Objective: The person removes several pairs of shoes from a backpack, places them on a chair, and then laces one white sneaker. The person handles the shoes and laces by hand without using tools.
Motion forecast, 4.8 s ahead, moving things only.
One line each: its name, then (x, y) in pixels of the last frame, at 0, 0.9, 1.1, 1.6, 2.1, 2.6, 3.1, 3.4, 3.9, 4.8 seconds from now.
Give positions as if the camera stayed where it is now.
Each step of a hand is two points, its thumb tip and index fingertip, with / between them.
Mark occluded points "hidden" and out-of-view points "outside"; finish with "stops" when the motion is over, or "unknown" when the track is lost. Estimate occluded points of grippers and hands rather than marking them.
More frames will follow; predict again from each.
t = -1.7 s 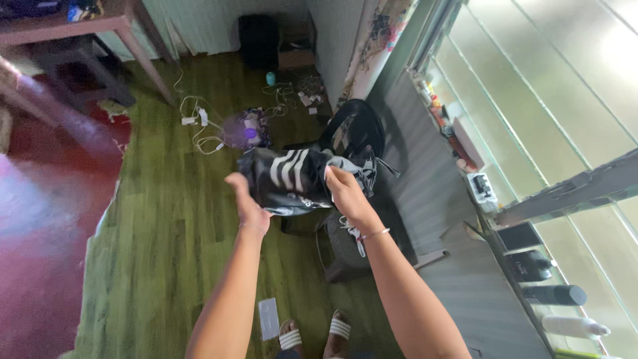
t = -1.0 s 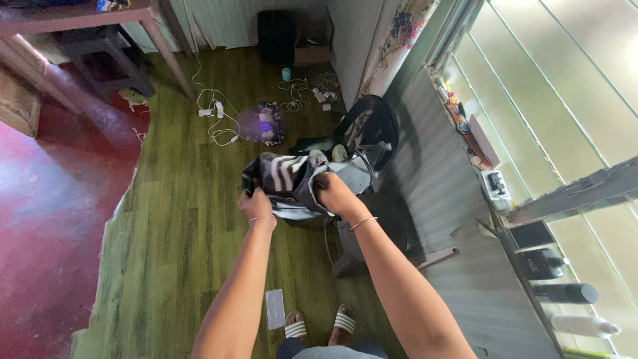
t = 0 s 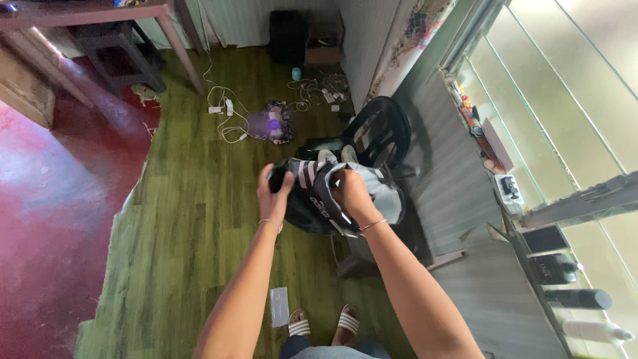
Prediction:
black bag with white stripes: (319, 194) (290, 180) (281, 177) (263, 179) (261, 175) (270, 170) (269, 169) (274, 167) (286, 146) (324, 163)
black sneaker with green stripes: hidden (352, 174) (348, 172) (369, 163) (355, 153) (346, 151) (350, 167) (353, 155) hidden hidden
left hand: (292, 177)/(273, 168) (247, 186)/(246, 195) (238, 184)/(238, 193) (225, 188)/(224, 193) (227, 183)/(229, 191) (237, 179)/(237, 185) (239, 177)/(240, 184) (245, 175)/(244, 181) (252, 163)/(253, 170) (295, 126)/(292, 127)
right hand: (330, 187)/(330, 178) (366, 188)/(372, 175) (371, 199)/(371, 184) (383, 184)/(387, 176) (361, 168)/(369, 162) (354, 165)/(356, 159) (371, 180)/(369, 175) (363, 169)/(362, 164) (319, 122)/(317, 97) (322, 119)/(321, 115)

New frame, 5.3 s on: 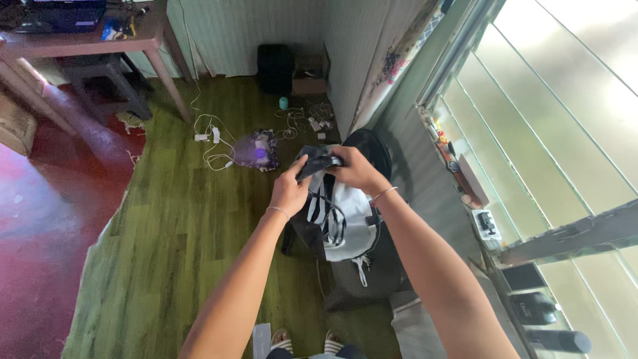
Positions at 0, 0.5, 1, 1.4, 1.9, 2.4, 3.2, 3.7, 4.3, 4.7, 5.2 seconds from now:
black bag with white stripes: (334, 209) (358, 218) (360, 215) (357, 215) (359, 218) (341, 200) (348, 193) (355, 196) (357, 199) (331, 195) (296, 186)
black sneaker with green stripes: hidden hidden hidden hidden hidden hidden hidden hidden hidden (380, 177) (369, 161)
left hand: (310, 174)/(306, 155) (351, 190)/(341, 176) (340, 176)/(336, 179) (343, 181)/(339, 179) (345, 192)/(342, 184) (325, 181)/(315, 187) (337, 181)/(322, 185) (342, 180)/(328, 183) (342, 183)/(326, 192) (314, 186)/(301, 195) (274, 178)/(268, 185)
right hand: (325, 171)/(325, 163) (353, 179)/(346, 173) (349, 174)/(352, 160) (354, 171)/(355, 161) (350, 175)/(346, 168) (349, 187)/(358, 171) (360, 195)/(358, 182) (372, 200)/(369, 187) (383, 201)/(380, 191) (409, 170)/(415, 164) (406, 157)/(414, 151)

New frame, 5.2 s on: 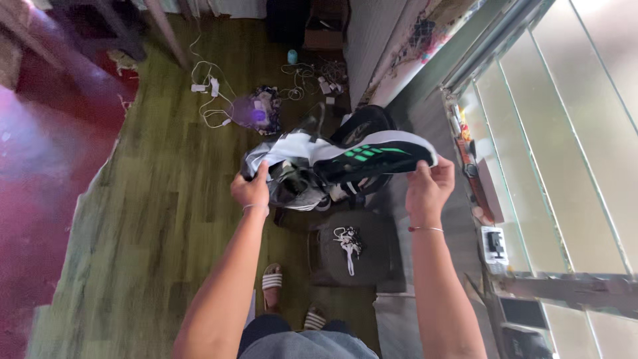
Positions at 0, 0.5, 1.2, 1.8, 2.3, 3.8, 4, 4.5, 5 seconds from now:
black bag with white stripes: (289, 172) (253, 151) (252, 145) (266, 144) (291, 134) (317, 174) (307, 178) (288, 173) (270, 160)
black sneaker with green stripes: (375, 158) (387, 152) (344, 176) (329, 171) hidden hidden hidden (339, 175) (339, 175)
olive green sneaker: (292, 182) (292, 182) (292, 182) (292, 182) hidden (393, 177) (402, 168) (397, 140) (384, 129)
left hand: (265, 161)/(258, 167) (231, 149)/(227, 154) (232, 147)/(227, 148) (246, 150)/(239, 149) (282, 152)/(273, 143) (304, 176)/(292, 162) (293, 180)/(283, 167) (265, 178)/(256, 165) (243, 164)/(235, 151)
right hand: (420, 159)/(431, 155) (408, 167)/(406, 164) (343, 185)/(339, 186) (336, 173)/(336, 171) (299, 128)/(305, 121) (442, 172)/(455, 167) (456, 170)/(467, 171) (446, 166)/(453, 176) (421, 161)/(422, 173)

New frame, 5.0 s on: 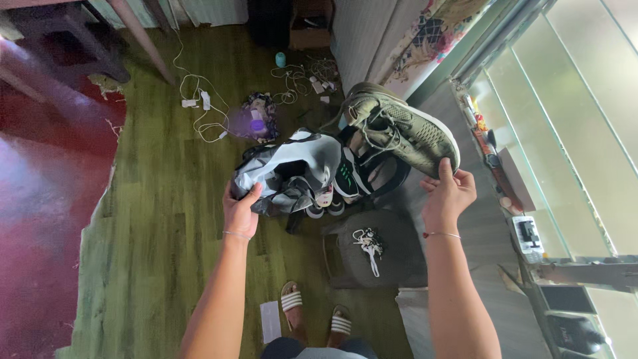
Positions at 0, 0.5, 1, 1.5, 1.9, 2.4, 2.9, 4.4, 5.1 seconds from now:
black bag with white stripes: (287, 177) (284, 179) (279, 182) (266, 179) (269, 171) (273, 171) (281, 181) (237, 199) (250, 201)
olive green sneaker: (404, 130) (390, 138) (378, 141) (359, 160) (356, 164) (346, 156) stops
left hand: (260, 185)/(250, 172) (258, 203)/(248, 168) (247, 201)/(241, 158) (240, 189)/(234, 159) (238, 181)/(233, 157) (244, 183)/(238, 155) (253, 187)/(248, 165) (254, 193)/(251, 194) (300, 203)/(295, 191)
right hand: (447, 159)/(449, 170) (432, 164)/(432, 177) (402, 173)/(401, 183) (375, 182)/(371, 188) (370, 183)/(367, 187) (354, 168)/(353, 168) (310, 143)/(310, 147) (304, 190)/(304, 185) (340, 192)/(341, 191)

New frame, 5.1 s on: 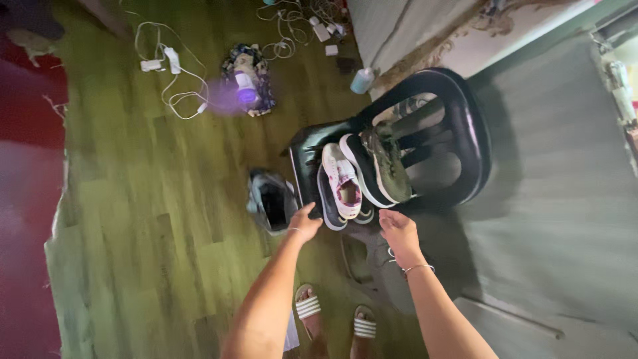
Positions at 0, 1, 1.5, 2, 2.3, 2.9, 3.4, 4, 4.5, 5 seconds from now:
white sneaker with pink trim: (341, 181) (341, 185) (424, 227) (560, 284) (604, 305) (487, 316) (411, 321) (404, 334) outside outside
white shoelace: (401, 266) (401, 266) (401, 266) (401, 266) (401, 266) (401, 266) (401, 265) (408, 273) (474, 312) outside
left hand: (322, 221)/(313, 201) (341, 205)/(333, 192) (389, 260)/(386, 249) (478, 308)/(463, 290) (509, 271)/(456, 256) (435, 282)/(390, 258) (380, 308)/(346, 283) (374, 318)/(338, 293) (418, 351)/(386, 318) (452, 356)/(459, 352)
right hand: (383, 218)/(381, 212) (420, 249)/(415, 241) (411, 240)/(427, 211) (483, 244)/(486, 223) (521, 261)/(519, 235) (479, 263)/(471, 249) (404, 286)/(400, 278) (419, 285)/(419, 280) (521, 309)/(515, 303) outside

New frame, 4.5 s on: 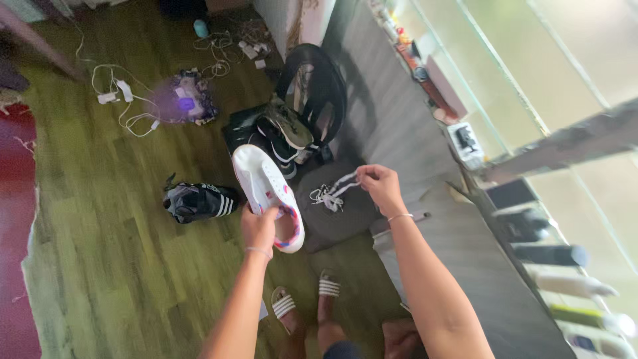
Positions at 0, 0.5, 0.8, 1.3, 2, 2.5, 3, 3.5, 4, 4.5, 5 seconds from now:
white sneaker with pink trim: (268, 196) (294, 176) (345, 149) (396, 108) (281, 96) (177, 100) (106, 78) (140, 78) (217, 138) (251, 147) (286, 157)
white shoelace: (337, 189) (365, 181) (386, 160) (382, 214) (350, 108) (303, 128) (296, 101) (307, 173) (320, 201) (320, 216) (331, 217)
left hand: (277, 205)/(262, 196) (282, 188)/(291, 188) (324, 161)/(346, 154) (372, 117)/(394, 121) (262, 116)/(283, 114) (187, 139)/(150, 111) (125, 130)/(78, 100) (149, 121)/(94, 94) (221, 162)/(194, 132) (247, 169)/(219, 139) (314, 189)/(302, 149)
right hand: (360, 174)/(357, 172) (402, 141)/(393, 133) (408, 124)/(404, 106) (421, 88)/(416, 80) (410, 98)/(404, 95) (409, 116)/(403, 114) (457, 74)/(447, 71) (464, 32)/(447, 17) (276, 79)/(263, 73) (280, 133)/(281, 125) (314, 140)/(314, 135)

